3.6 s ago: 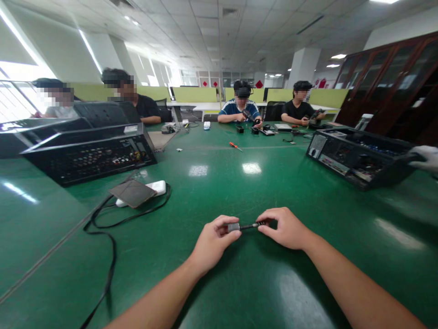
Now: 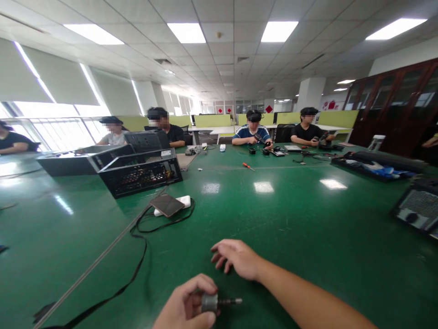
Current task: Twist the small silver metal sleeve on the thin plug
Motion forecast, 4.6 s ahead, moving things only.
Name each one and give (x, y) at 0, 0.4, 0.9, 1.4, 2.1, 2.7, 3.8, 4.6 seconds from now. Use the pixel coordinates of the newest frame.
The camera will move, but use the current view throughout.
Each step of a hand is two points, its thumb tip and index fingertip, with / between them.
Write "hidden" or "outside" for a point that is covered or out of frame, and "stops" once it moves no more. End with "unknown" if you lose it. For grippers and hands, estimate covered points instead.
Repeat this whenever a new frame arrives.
right hand: (217, 245)/(210, 253) (269, 219)/(263, 216) (260, 238)/(254, 231) (257, 238)/(253, 235) (259, 239)/(256, 235) (259, 238)/(255, 235) (262, 240)/(259, 235) (264, 239)/(261, 234)

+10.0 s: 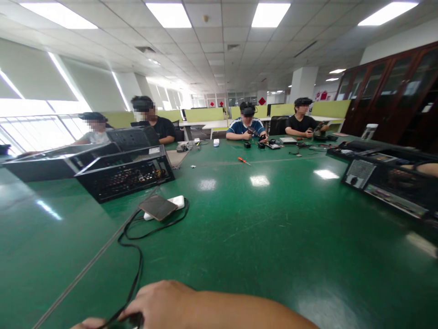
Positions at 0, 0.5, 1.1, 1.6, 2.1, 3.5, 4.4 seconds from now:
thin plug with silver metal sleeve: hidden (257, 259) (257, 239) stops

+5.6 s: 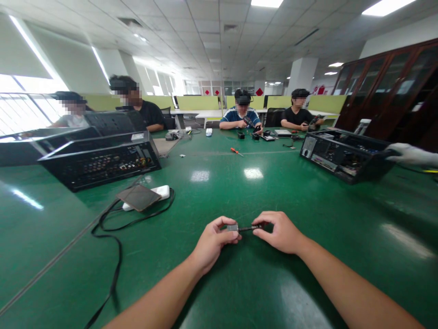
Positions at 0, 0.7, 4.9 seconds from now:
thin plug with silver metal sleeve: (241, 228) (240, 227) (202, 298)
left hand: (239, 234)/(235, 225) (238, 233)/(234, 224) (199, 315)/(197, 297)
right hand: (256, 231)/(252, 228) (256, 230)/(253, 227) (216, 235)/(211, 218)

